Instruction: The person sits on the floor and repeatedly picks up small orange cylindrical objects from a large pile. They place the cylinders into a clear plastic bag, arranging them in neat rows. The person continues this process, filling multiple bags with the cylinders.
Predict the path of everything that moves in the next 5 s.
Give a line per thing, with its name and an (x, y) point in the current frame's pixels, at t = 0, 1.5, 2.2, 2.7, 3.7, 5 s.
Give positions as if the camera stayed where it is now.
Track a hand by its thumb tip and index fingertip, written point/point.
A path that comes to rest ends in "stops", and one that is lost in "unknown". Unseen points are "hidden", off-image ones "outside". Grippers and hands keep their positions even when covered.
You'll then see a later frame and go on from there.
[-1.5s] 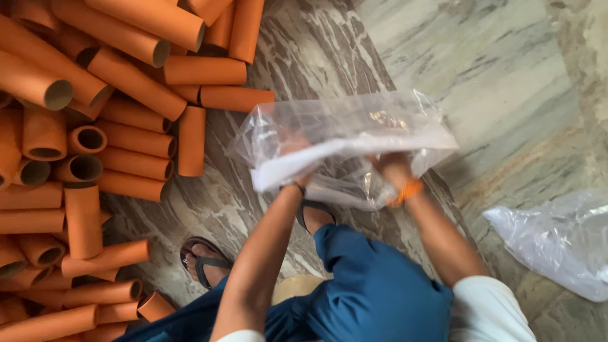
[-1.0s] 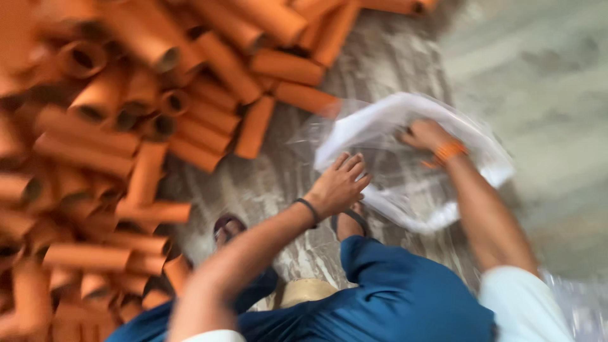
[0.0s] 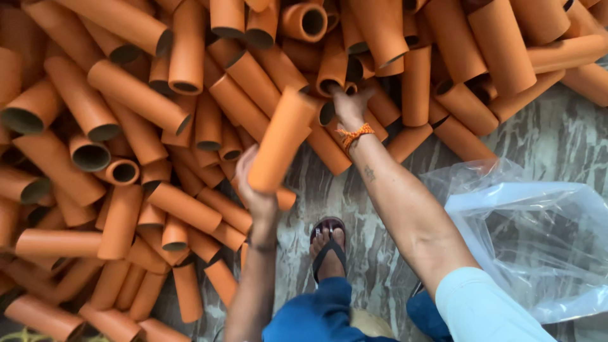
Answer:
bunch of orange tubes: (282, 140) (322, 175) (282, 152) (277, 170) (339, 289) (535, 250)
bunch of orange tubes: hidden (364, 90) (459, 77) outside (397, 234) (512, 297)
left hand: (271, 165)/(258, 152) (308, 198)/(310, 190) (271, 179)/(273, 175) (268, 200)/(272, 192) (320, 294)/(333, 288) (518, 261)/(518, 262)
right hand: (334, 83)/(365, 80) (378, 106)/(377, 95) (434, 134)/(455, 113) outside (397, 251)/(388, 246) (526, 325)/(535, 311)

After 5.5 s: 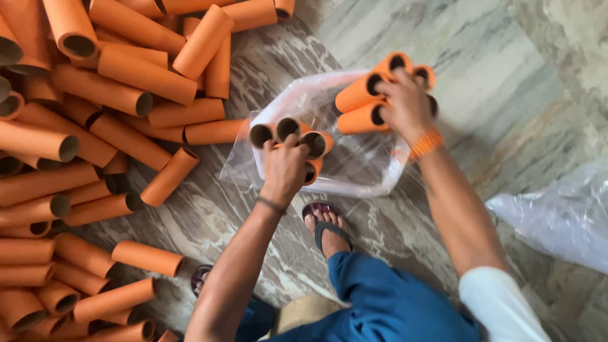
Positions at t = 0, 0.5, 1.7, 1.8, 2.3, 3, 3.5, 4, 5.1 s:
clear plastic bag: (328, 133) (328, 133) (342, 168) (343, 170) (340, 172) (336, 153) (348, 153) (333, 154) (329, 170)
bunch of orange tubes: (293, 147) (294, 124) (312, 155) (312, 155) (312, 155) (312, 155) (313, 144) (305, 148) (283, 180)
bunch of orange tubes: (382, 95) (364, 107) (375, 163) (375, 163) (375, 163) (375, 163) (382, 150) (369, 139) (345, 157)
left hand: (301, 154)/(306, 150) (333, 173)/(326, 152) (280, 123)/(271, 126) (281, 126)/(272, 127) (279, 125)/(267, 122) (273, 128)/(263, 120) (290, 192)/(264, 162) (279, 171)/(258, 162) (231, 168)/(229, 165)
right hand: (385, 107)/(377, 89) (355, 161)/(354, 150) (407, 139)/(411, 132) (405, 135)/(413, 134) (406, 146)/(405, 131) (426, 113)/(426, 106) (410, 201)/(433, 165) (380, 169)/(409, 140) (370, 164)/(367, 148)

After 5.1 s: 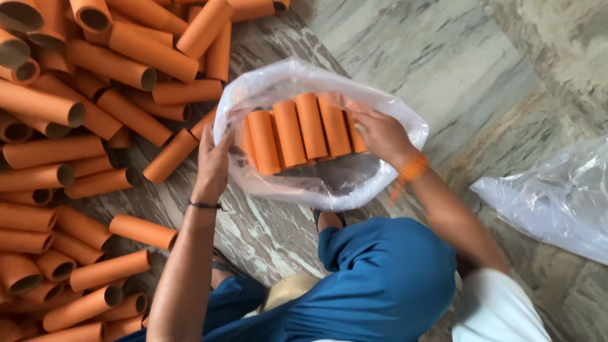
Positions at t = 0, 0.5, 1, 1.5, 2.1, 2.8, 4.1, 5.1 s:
clear plastic bag: (318, 135) (312, 139) (315, 129) (316, 137) (310, 148) (336, 132) (315, 148) (315, 148)
bunch of orange tubes: (275, 138) (268, 134) (268, 134) (268, 134) (270, 151) (284, 147) hidden hidden
bunch of orange tubes: (334, 125) (338, 128) (343, 119) (344, 121) (339, 123) (369, 140) hidden hidden
bunch of orange tubes: hidden hidden hidden hidden hidden hidden (165, 250) (14, 256)
left hand: (232, 135)/(231, 134) (223, 122)/(227, 118) (229, 121)/(229, 113) (228, 130)/(234, 125) (255, 177)/(240, 159) (215, 132)/(218, 115) (195, 262)/(175, 245) (38, 285)/(38, 274)
right hand: (356, 129)/(352, 115) (348, 130)/(356, 105) (325, 132)/(334, 113) (321, 131)/(325, 102) (362, 143)/(363, 109) (477, 117)/(481, 106) (207, 201)/(174, 195) (73, 155)/(47, 161)

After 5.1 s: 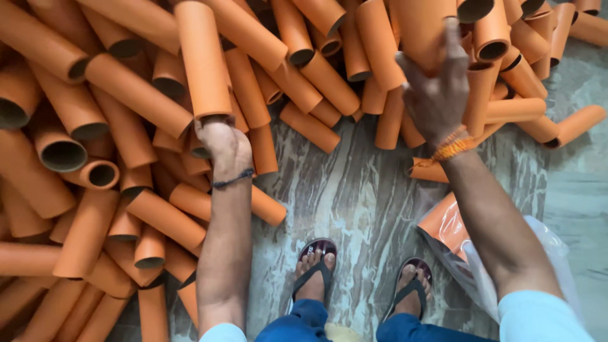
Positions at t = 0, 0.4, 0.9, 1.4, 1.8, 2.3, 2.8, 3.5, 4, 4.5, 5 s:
bunch of orange tubes: (204, 62) (190, 90) (234, 47) (289, 117) (310, 104) (306, 133) (289, 164) (326, 176) (320, 191) (314, 167) (337, 264)
bunch of orange tubes: (426, 28) outside (414, 10) outside (407, 106) (437, 126) (441, 100) (455, 63) (458, 72) (422, 272) (424, 341)
left hand: (195, 112)/(201, 100) (201, 147)/(208, 131) (235, 90)/(245, 85) (249, 124)/(258, 113) (288, 104)/(291, 85) (276, 137)/(282, 122) (257, 169)/(255, 149) (301, 175)/(306, 156) (298, 189)/(305, 174) (283, 175)/(286, 161) (337, 260)/(345, 258)
right hand: (407, 74)/(397, 59) (387, 56)/(362, 41) (423, 50)/(410, 43) (441, 9)/outside (430, 137)/(413, 123) (430, 168)/(431, 156) (430, 141)/(454, 125) (415, 89)/(444, 73) (480, 85)/(464, 64) (449, 287)/(432, 273) (397, 316)/(387, 306)

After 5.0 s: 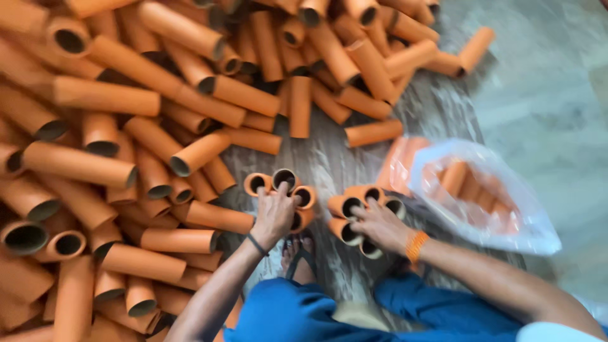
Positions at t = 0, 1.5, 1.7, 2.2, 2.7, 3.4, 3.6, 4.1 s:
clear plastic bag: (470, 193) (470, 193) (470, 193) (449, 165) (458, 166) (499, 134) (503, 130) (487, 159)
bunch of orange tubes: (282, 198) (484, 137) (504, 140) (504, 140) (474, 145) (492, 120) (493, 112) (451, 150)
bunch of orange tubes: (363, 219) (547, 166) (568, 169) (568, 169) (554, 170) (597, 156) outside (586, 170)
left hand: (293, 203)/(299, 199) (474, 189)/(483, 177) (469, 220)/(488, 194) (448, 118)/(426, 114) (438, 152)/(425, 134) (443, 85)/(437, 84) (449, 61)/(446, 57) (420, 121)/(414, 114)
right hand: (365, 230)/(353, 226) (477, 195)/(482, 186) (486, 222)/(494, 209) (557, 174)/(551, 171) (547, 208)/(555, 201) outside outside outside

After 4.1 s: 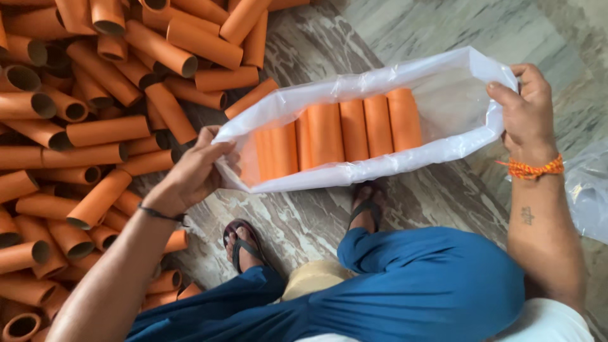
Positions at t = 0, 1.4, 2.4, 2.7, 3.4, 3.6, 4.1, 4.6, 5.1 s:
clear plastic bag: (361, 125) (358, 143) (365, 162) (381, 127) (324, 126) stops
bunch of orange tubes: (299, 143) (317, 145) (306, 143) (304, 141) (253, 192) hidden hidden hidden hidden
bunch of orange tubes: (380, 125) (393, 137) (397, 135) (388, 135) (305, 196) hidden hidden hidden hidden
bunch of orange tubes: hidden hidden hidden hidden hidden hidden (200, 322) outside (120, 319)
bunch of orange tubes: hidden hidden hidden hidden hidden hidden (142, 259) (126, 285) (152, 272)
left hand: (230, 142)/(229, 135) (426, 167)/(435, 152) (250, 164)/(252, 152) (232, 131)/(235, 130) (128, 273)/(104, 266) (162, 331)/(138, 338) outside/(206, 328) outside (142, 331)/(144, 321)
right hand: (485, 90)/(493, 81) (472, 138)/(476, 117) (502, 154)/(502, 139) (556, 114)/(560, 101) (271, 178)/(249, 159) (214, 230)/(182, 232) (160, 257)/(153, 253) (151, 281)/(154, 282) (161, 268)/(162, 274)

